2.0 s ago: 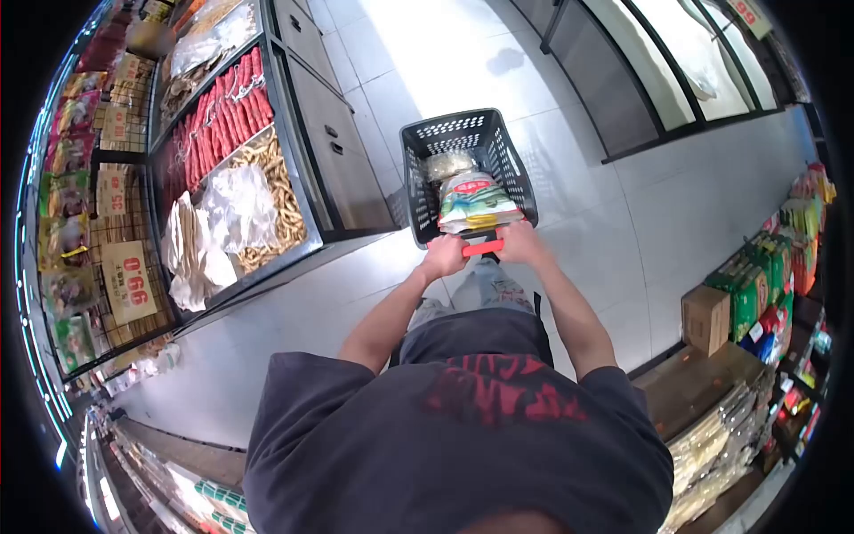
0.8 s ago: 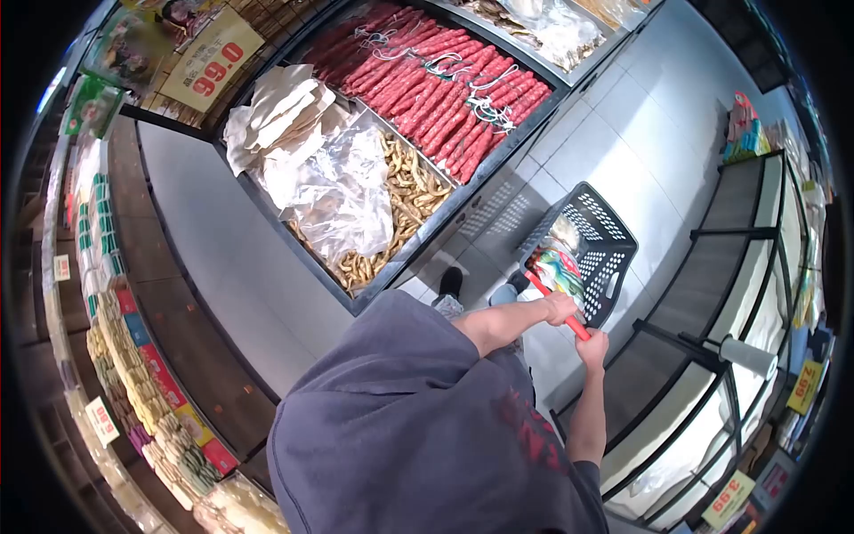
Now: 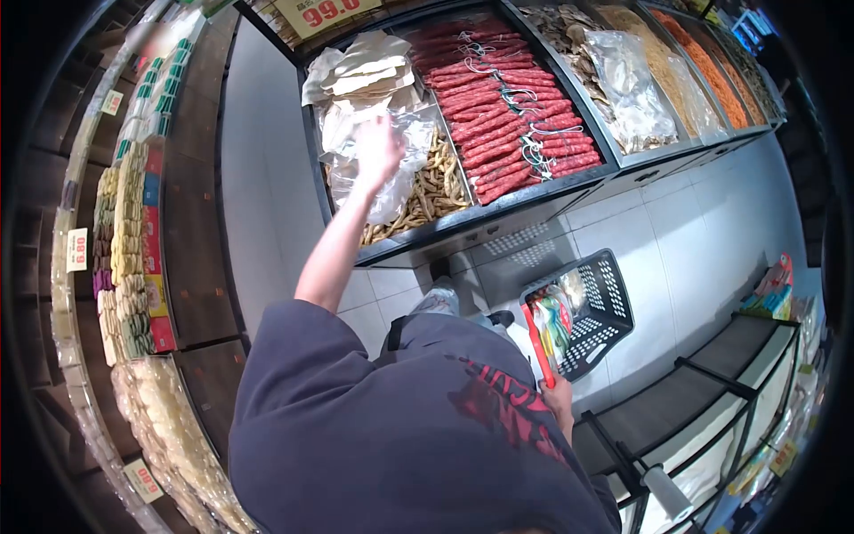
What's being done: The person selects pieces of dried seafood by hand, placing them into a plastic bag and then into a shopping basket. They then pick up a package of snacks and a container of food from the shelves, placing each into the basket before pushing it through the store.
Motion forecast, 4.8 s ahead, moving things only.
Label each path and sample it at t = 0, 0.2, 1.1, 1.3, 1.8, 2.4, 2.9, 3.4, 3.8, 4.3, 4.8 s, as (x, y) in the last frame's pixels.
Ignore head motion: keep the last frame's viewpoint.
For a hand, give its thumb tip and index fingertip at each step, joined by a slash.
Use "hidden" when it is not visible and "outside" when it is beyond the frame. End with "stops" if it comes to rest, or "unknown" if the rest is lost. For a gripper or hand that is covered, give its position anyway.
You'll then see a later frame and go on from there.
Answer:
black shopping basket with red handle: (576, 312) (570, 307) (530, 199) stops
clear plastic bag: (384, 167) (386, 166) (351, 131) (372, 164) (366, 155) (370, 149) (371, 163) (371, 138) (368, 96) (359, 133) (366, 145)
white dried seafood sheets: hidden hidden hidden hidden (352, 48) (365, 69) (366, 77) (382, 41) (447, 43) (424, 90) (409, 100)
left hand: (403, 143)/(391, 125) (353, 131)/(330, 120) (313, 167)/(307, 142) (358, 202)/(354, 180) (383, 111)/(367, 113) (338, 133)/(338, 138) (357, 170)/(357, 152) (327, 121)/(319, 101) (348, 93)/(330, 55) (383, 108)/(371, 71) (397, 141)/(401, 96)
right hand: (543, 382)/(548, 378) (542, 379)/(548, 371) (367, 95)/(364, 133) (365, 132)/(369, 143) (382, 143)/(381, 139) (389, 61)/(396, 67) (376, 66)/(381, 70) (406, 43)/(406, 42) (492, 67)/(497, 60) (470, 112)/(476, 105) (445, 102)/(448, 102)

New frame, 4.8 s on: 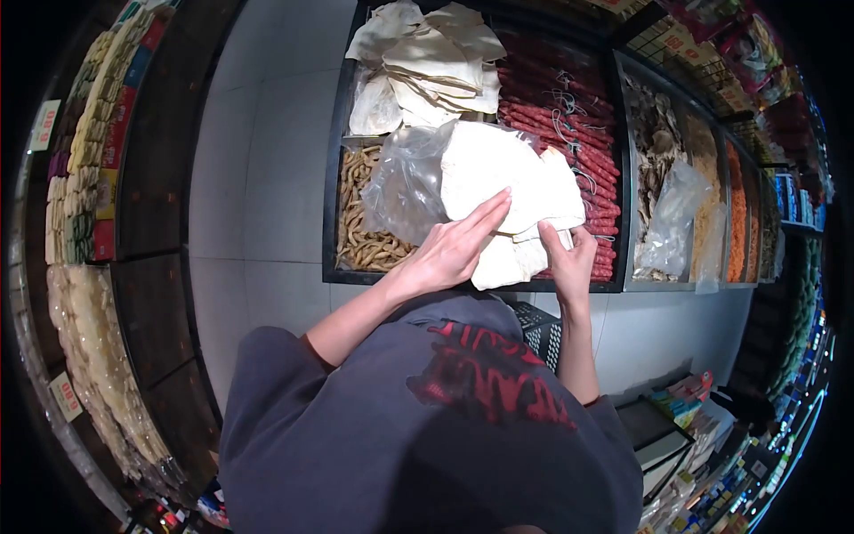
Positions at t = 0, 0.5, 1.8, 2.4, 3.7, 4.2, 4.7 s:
clear plastic bag: (416, 184) (401, 203) (478, 205) (493, 201) (475, 192) (464, 203) (448, 209)
white dried seafood sheets: (510, 198) (464, 208) (479, 201) (490, 197) hidden hidden hidden
white dried seafood sheets: hidden (432, 64) (433, 58) (464, 65) (574, 216) (538, 219) (453, 208)
left hand: (473, 244)/(510, 200) (474, 246)/(510, 204) (430, 230)/(460, 163) (450, 216)/(474, 149) (489, 209)/(520, 148) (500, 235)/(535, 185) (508, 249)/(544, 200)
right hand: (544, 224)/(543, 219) (505, 222)/(504, 218) (467, 78)/(482, 82) (501, 84)/(503, 86) (606, 275)/(610, 274) (580, 244)/(582, 245) (520, 239)/(522, 238)

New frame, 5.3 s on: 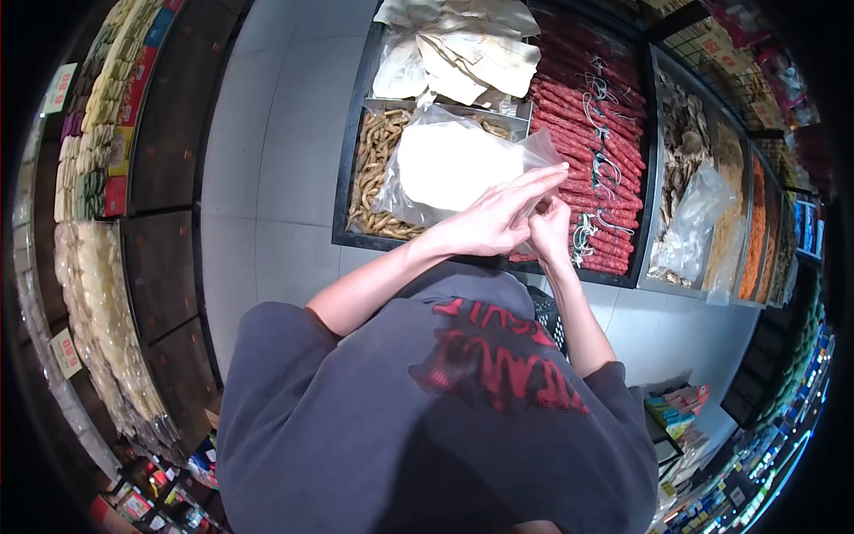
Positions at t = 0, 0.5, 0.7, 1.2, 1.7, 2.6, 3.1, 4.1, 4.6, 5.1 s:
black shopping basket with red handle: (544, 314) (544, 314) (544, 314) (544, 314) (544, 314) (544, 314) (544, 314) (544, 314) (539, 356) (524, 336)
clear plastic bag: (456, 167) (455, 168) (479, 171) (532, 178) (508, 166) (449, 163) (572, 255) (568, 418) (554, 382) (549, 349)
white dried seafood sheets: (451, 163) (439, 158) (458, 153) (513, 165) hidden hidden hidden hidden hidden hidden
white dried seafood sheets: (490, 61) (490, 61) (490, 61) (555, 66) (587, 207) (449, 151) hidden hidden hidden hidden
left hand: (522, 224)/(564, 172) (497, 211)/(537, 153) (483, 199)/(520, 133) (499, 188)/(524, 124) (517, 191)/(555, 138) (471, 192)/(506, 130) (350, 144)/(419, 46) (536, 360)/(542, 355) (473, 385)/(478, 380) (480, 379)/(482, 380)
right hand: (524, 203)/(525, 198) (516, 202)/(512, 197) (562, 88)/(555, 96) (576, 99)/(568, 98) (606, 251)/(604, 249) (496, 260)/(507, 217) (454, 285)/(469, 280) (573, 416)/(572, 413) (550, 390)/(549, 388) (544, 352)/(541, 351)

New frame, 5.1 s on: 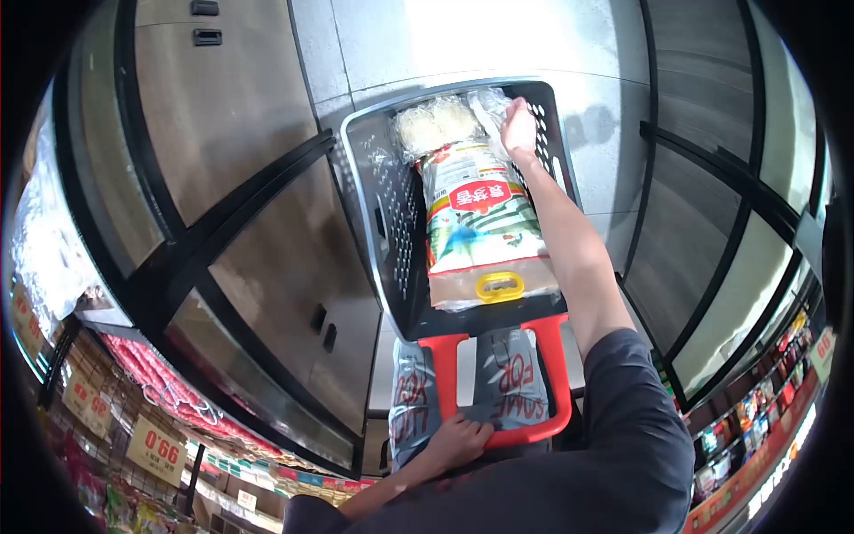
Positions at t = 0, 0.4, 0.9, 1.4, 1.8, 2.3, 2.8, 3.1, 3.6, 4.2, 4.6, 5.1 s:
black shopping basket with red handle: (460, 207) (465, 205) (477, 226) (446, 160) outside hidden hidden hidden hidden hidden hidden hidden
left hand: (479, 439)/(484, 431) (480, 440)/(482, 433) (483, 435)/(490, 421) (471, 400)/(467, 385) (428, 187)/(429, 174) unknown
right hand: (510, 106)/(511, 107) (489, 129)/(491, 117) (526, 451)/(532, 432) (492, 424)/(536, 404) (500, 199)/(523, 118) unknown

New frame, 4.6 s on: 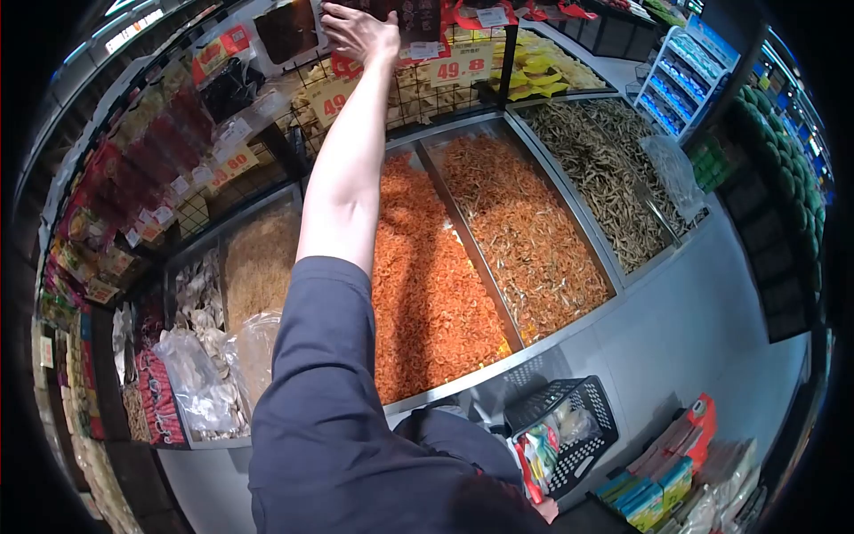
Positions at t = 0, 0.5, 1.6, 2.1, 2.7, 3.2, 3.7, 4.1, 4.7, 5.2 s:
black shopping basket with red handle: (562, 433) (569, 438) (592, 445) (584, 433) (583, 427) (582, 428) (593, 432) (603, 438) (592, 429) (590, 426)
red-edged flat package of brown snacks: (354, 27) (364, 1) (596, 448) (569, 403) (550, 416) (536, 412) hidden hidden hidden hidden
left hand: (396, 14)/(324, 7) (398, 7)/(323, 0) (585, 466)/(592, 445) (546, 486)/(543, 486) (546, 484)/(544, 482) (544, 486)/(540, 484) (565, 476)/(558, 476) (587, 454)/(592, 449) (515, 19)/outside outside
right hand: (531, 499)/(540, 500) (536, 491)/(544, 503) (583, 457)/(583, 456) (568, 404)/(566, 404) (554, 418)/(555, 419) (534, 412)/(535, 412) (570, 489)/(572, 488) (563, 474)/(566, 476) stops

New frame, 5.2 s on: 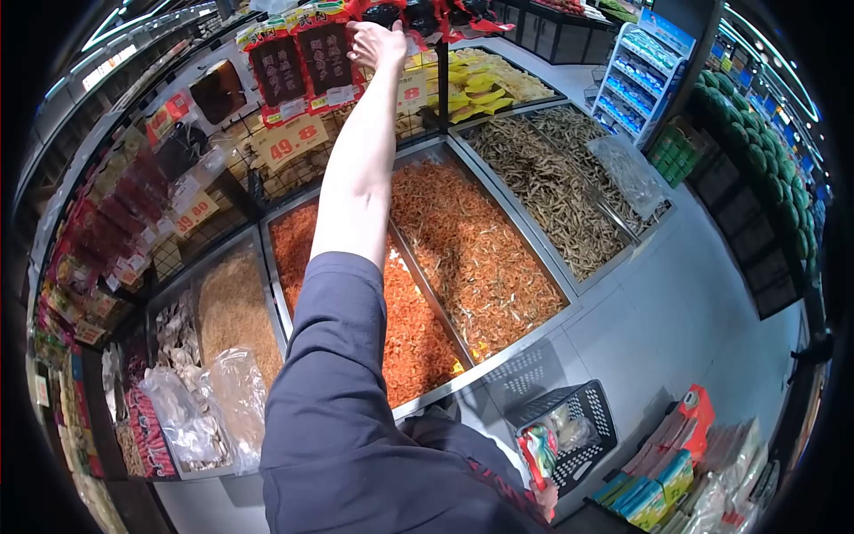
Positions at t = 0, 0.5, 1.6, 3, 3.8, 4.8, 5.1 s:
black shopping basket with red handle: (566, 434) (566, 434) (569, 427) (569, 427) (572, 426) (595, 452) (621, 438)
red package of dark food: (382, 16) (400, 18) (575, 456) (533, 424) hidden hidden hidden
left hand: (401, 24)/(350, 25) (403, 9)/(388, 20) (583, 492)/(634, 469) (455, 464)/(453, 470) (391, 484)/(391, 489) (465, 454)/(462, 452) (514, 449)/(511, 446)
right hand: (531, 483)/(539, 482) (532, 483)/(541, 482) (586, 454)/(579, 451) (537, 409)/(541, 407) (553, 476)/(548, 474) (557, 486)/(558, 489) (584, 472)/(585, 475)

